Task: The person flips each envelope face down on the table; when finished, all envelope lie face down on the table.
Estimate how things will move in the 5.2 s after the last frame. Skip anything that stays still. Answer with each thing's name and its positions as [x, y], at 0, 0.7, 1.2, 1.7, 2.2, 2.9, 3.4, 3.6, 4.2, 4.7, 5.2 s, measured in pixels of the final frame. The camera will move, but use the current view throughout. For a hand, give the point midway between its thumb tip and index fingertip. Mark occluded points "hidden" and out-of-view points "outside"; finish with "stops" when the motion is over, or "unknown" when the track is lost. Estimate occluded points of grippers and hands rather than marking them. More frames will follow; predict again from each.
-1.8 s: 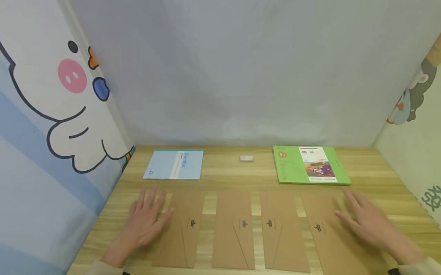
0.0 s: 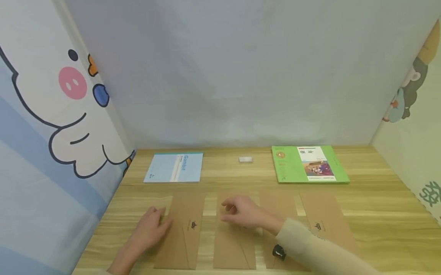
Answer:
left hand: [169, 209] [170, 213] [168, 222] [169, 221] [168, 223] [170, 220] [169, 220] [169, 217] [167, 222] [168, 218] [168, 213]
right hand: [219, 208] [208, 213] [204, 218] [203, 223] [202, 220] [200, 218] [199, 217] [200, 215] [201, 215] [200, 218] [198, 220]

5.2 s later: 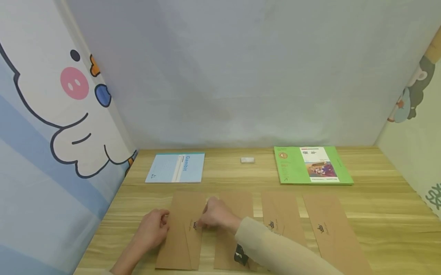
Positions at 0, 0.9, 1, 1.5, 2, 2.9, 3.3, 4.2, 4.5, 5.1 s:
brown paper envelope: [182, 228] [182, 226] [183, 226] [185, 224] [187, 223] [190, 221] stops
left hand: [169, 214] [167, 210] [168, 210] [171, 207] [175, 205] [181, 203] [185, 203] [191, 204] stops
right hand: [199, 221] [195, 216] [195, 216] [191, 217] [190, 215] [188, 214] [188, 212] [188, 206] [188, 206] [192, 206]

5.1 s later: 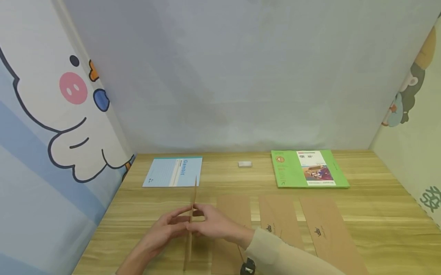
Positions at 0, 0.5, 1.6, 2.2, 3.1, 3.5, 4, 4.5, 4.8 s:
brown paper envelope: [191, 225] [190, 225] [184, 227] [182, 229] stops
left hand: [190, 209] [187, 212] [174, 215] [171, 216] [171, 217] [171, 217] [182, 215] [194, 217] [201, 220]
right hand: [189, 210] [187, 211] [198, 211] [199, 218] [197, 222] [198, 224] [206, 215] [222, 213] [231, 212]

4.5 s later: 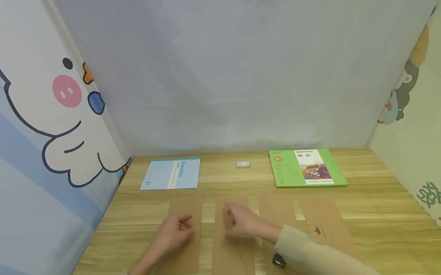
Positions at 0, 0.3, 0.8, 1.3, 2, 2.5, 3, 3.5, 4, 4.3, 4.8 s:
left hand: [193, 219] [200, 222] [212, 230] [211, 229] [216, 228] [214, 230] [211, 229] stops
right hand: [222, 215] [230, 213] [243, 223] [246, 229] [245, 227] [244, 227] [238, 219] [237, 216] [239, 219] [242, 212] [243, 209]

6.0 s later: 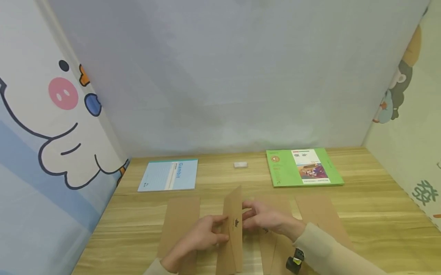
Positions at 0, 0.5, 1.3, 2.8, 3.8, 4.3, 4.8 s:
left hand: [226, 222] [228, 218] [227, 210] [215, 208] [210, 218] [210, 230] [210, 229]
right hand: [234, 213] [231, 215] [229, 214] [235, 220] [237, 222] stops

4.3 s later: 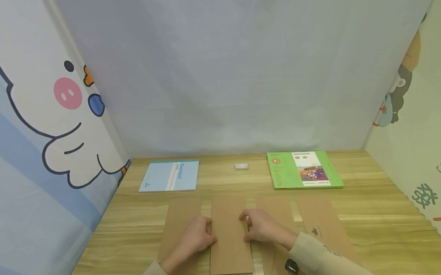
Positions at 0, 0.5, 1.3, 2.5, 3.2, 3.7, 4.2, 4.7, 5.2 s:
left hand: [211, 231] [211, 230] [231, 221] [256, 230] [256, 234] [255, 234] [257, 234] [263, 224] [269, 220]
right hand: [237, 225] [238, 224] [252, 222] [288, 222] [286, 218] [287, 220] [290, 217] [288, 213] [279, 215]

